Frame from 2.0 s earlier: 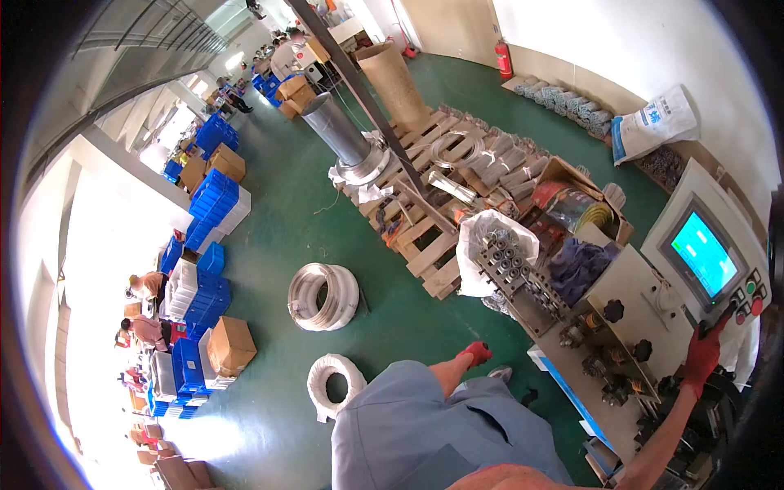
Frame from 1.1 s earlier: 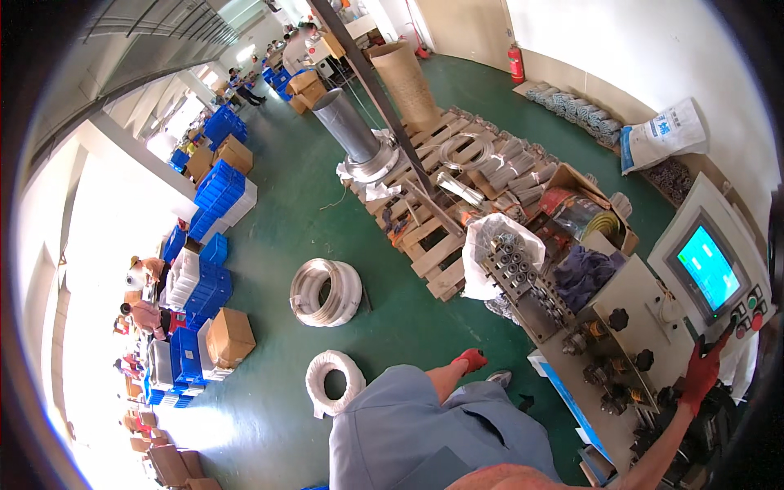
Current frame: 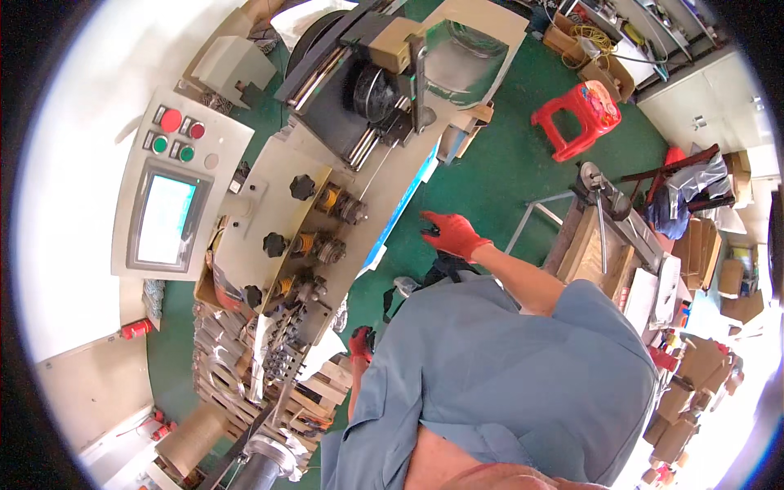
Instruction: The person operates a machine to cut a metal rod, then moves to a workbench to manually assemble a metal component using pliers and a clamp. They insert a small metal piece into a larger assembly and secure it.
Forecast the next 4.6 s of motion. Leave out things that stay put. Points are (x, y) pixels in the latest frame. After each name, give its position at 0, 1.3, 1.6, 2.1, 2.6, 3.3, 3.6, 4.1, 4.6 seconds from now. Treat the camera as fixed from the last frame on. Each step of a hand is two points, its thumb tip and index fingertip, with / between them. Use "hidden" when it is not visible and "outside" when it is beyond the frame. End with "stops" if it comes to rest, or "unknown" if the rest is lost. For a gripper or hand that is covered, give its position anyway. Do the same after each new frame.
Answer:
left hand: (364, 327)/(365, 326) (372, 321)/(373, 320) (375, 323)/(374, 322) (371, 323)/(371, 322) (374, 322)/(374, 320) (375, 324)/(374, 324) (390, 305)/(388, 304) (401, 321)/(398, 320) (404, 278)/(398, 278)
right hand: (426, 237)/(425, 215) (442, 235)/(442, 215) (441, 235)/(441, 217) (436, 238)/(439, 222) (443, 234)/(443, 220) (459, 162)/(455, 166) (458, 111)/(439, 122) (432, 101)/(418, 103) (466, 127)/(450, 124)

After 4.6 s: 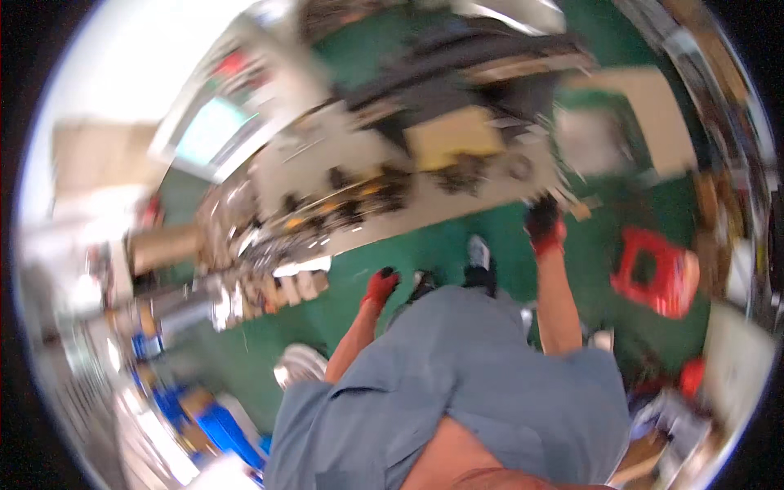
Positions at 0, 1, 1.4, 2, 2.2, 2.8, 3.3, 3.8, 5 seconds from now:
thin straight metal rod: hidden hidden hidden hidden hidden (335, 247) (427, 256) (487, 250) (502, 227)
left hand: (398, 275)/(396, 269) (321, 300)/(304, 268) (320, 303)/(304, 280) (316, 314)/(305, 297) (322, 319)/(316, 303) (339, 326)/(338, 311) (359, 329)/(361, 316) (378, 318)/(381, 306) (421, 295)/(422, 282)
right hand: (554, 204)/(544, 190) (372, 259)/(368, 251) (377, 262)/(363, 247) (320, 286)/(307, 271) (309, 299)/(303, 285) (330, 306)/(327, 288) (392, 304)/(393, 289) (474, 263)/(471, 252) (582, 194)/(568, 196)

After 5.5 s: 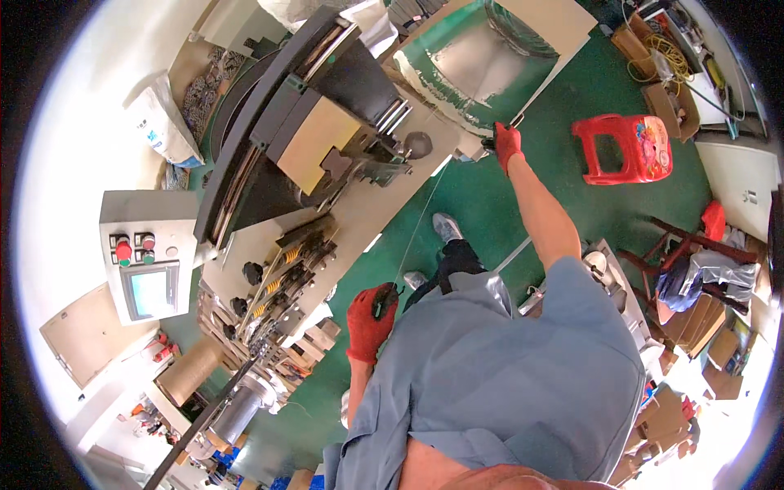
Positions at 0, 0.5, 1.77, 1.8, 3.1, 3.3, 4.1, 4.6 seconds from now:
thin straight metal rod: (434, 192) (445, 185) (460, 174) (460, 175) (462, 163) (450, 158) (452, 189) (456, 197)
left hand: (394, 301)/(389, 286) (398, 288)/(394, 273) (403, 296)/(400, 281) (404, 296)/(401, 280) (415, 271)/(411, 256) (421, 254)/(418, 244) (432, 250)/(425, 239) (432, 259)/(422, 250)
right hand: (496, 122)/(496, 126) (503, 124)/(494, 128) (481, 145)/(492, 131) (481, 147)/(491, 131) (507, 115)/(506, 114) (520, 121)/(517, 121) (446, 213)/(441, 211) (450, 218)/(445, 220)

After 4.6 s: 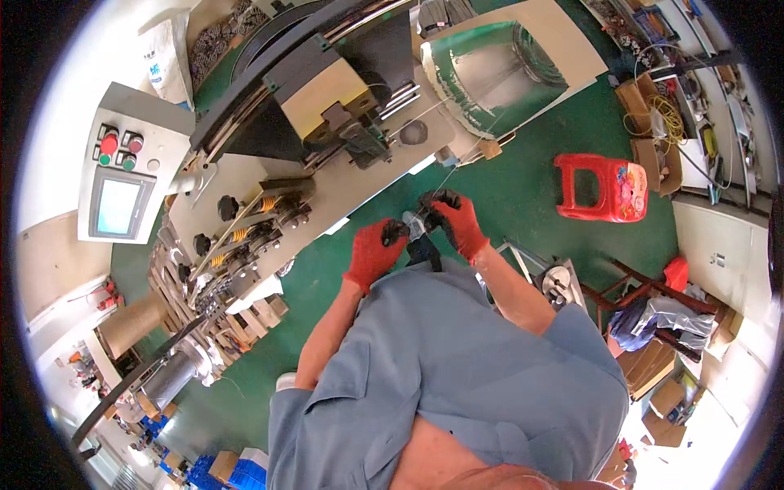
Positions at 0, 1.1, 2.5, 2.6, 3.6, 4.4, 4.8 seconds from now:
thin straight metal rod: hidden (413, 122) (428, 119) (426, 119) (412, 242) (376, 265) (370, 265)
left hand: (407, 237)/(398, 227) (374, 268)/(369, 261) (323, 300)/(325, 298) (327, 299)/(329, 296) (363, 286)/(365, 272) (321, 313)/(317, 300) (307, 326)/(303, 313)
right hand: (432, 203)/(426, 204) (449, 155)/(447, 158) (440, 124)/(433, 118) (450, 131)/(439, 125) (388, 266)/(383, 257) (399, 256)/(393, 247) (409, 242)/(403, 234)

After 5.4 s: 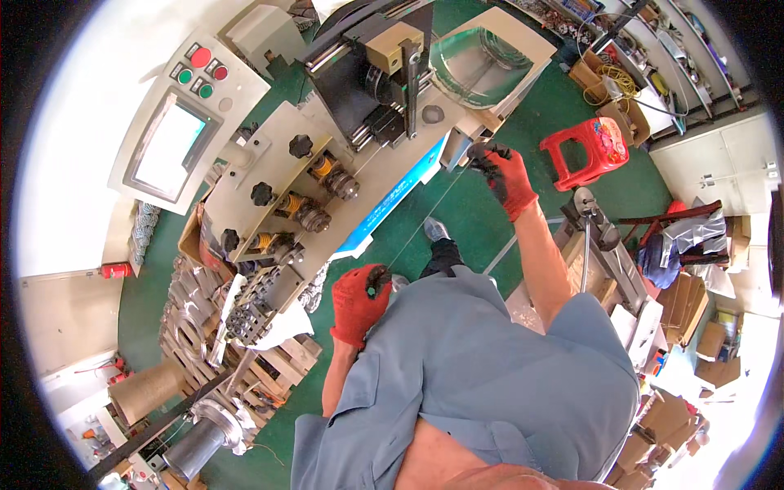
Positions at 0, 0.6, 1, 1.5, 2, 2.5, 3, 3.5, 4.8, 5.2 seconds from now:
thin straight metal rod: (445, 194) (457, 194) (451, 205) (437, 200) (454, 201) (569, 179) (638, 247) (636, 238) (642, 259) (634, 264)
left hand: (387, 283)/(382, 270) (395, 282)/(389, 269) (405, 282)/(396, 271) (399, 277)/(386, 270) (390, 290)/(384, 278) (487, 208)/(488, 196) (603, 171)/(607, 174) (636, 174)/(637, 182) (659, 248)/(656, 257) (665, 255)/(664, 285)
right hand: (485, 150)/(479, 153) (507, 142)/(500, 143) (515, 131)/(503, 127) (497, 117)/(486, 112) (526, 142)/(518, 138) (611, 173)/(606, 171) (658, 309)/(658, 303) (626, 295)/(628, 297) (615, 271)/(612, 278) (639, 268)/(635, 273)

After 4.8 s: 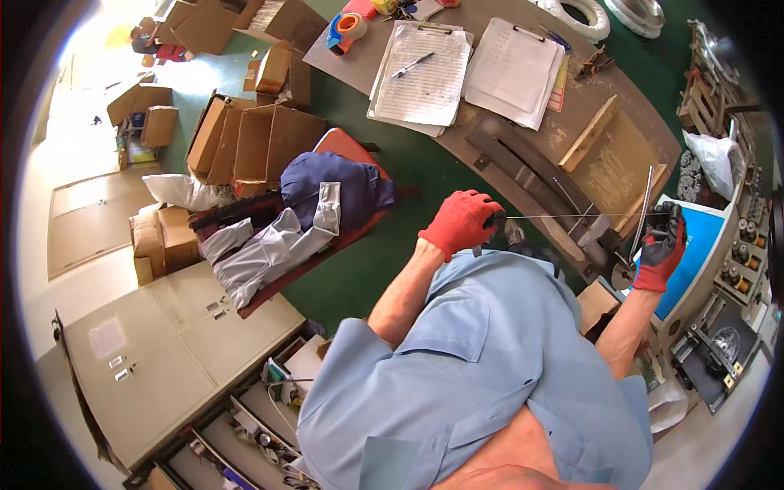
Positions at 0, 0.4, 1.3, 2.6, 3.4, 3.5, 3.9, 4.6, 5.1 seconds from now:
thin straight metal rod: (581, 216) (575, 205) hidden hidden (520, 175) (521, 169) (540, 194) (538, 184) (557, 190)
short metal pin: (569, 203) (569, 203) (569, 203) (569, 203) (569, 203) (569, 203) (569, 203) (557, 204) (585, 223)
left hand: (489, 229)/(498, 212) (502, 221)/(516, 166) (484, 215)/(496, 198) (482, 213)/(494, 193) (463, 181)/(473, 164) (466, 180)/(474, 162) (469, 204)/(477, 188) (471, 183)/(483, 168) (494, 182)/(507, 168)
right hand: (676, 216)/(672, 206) (648, 216)/(646, 208) (637, 248)/(631, 243) (632, 244)/(617, 225) (542, 250)/(548, 243) (566, 229)/(560, 226) (570, 199)/(561, 200) (550, 207)/(550, 209) (562, 230)/(561, 243)

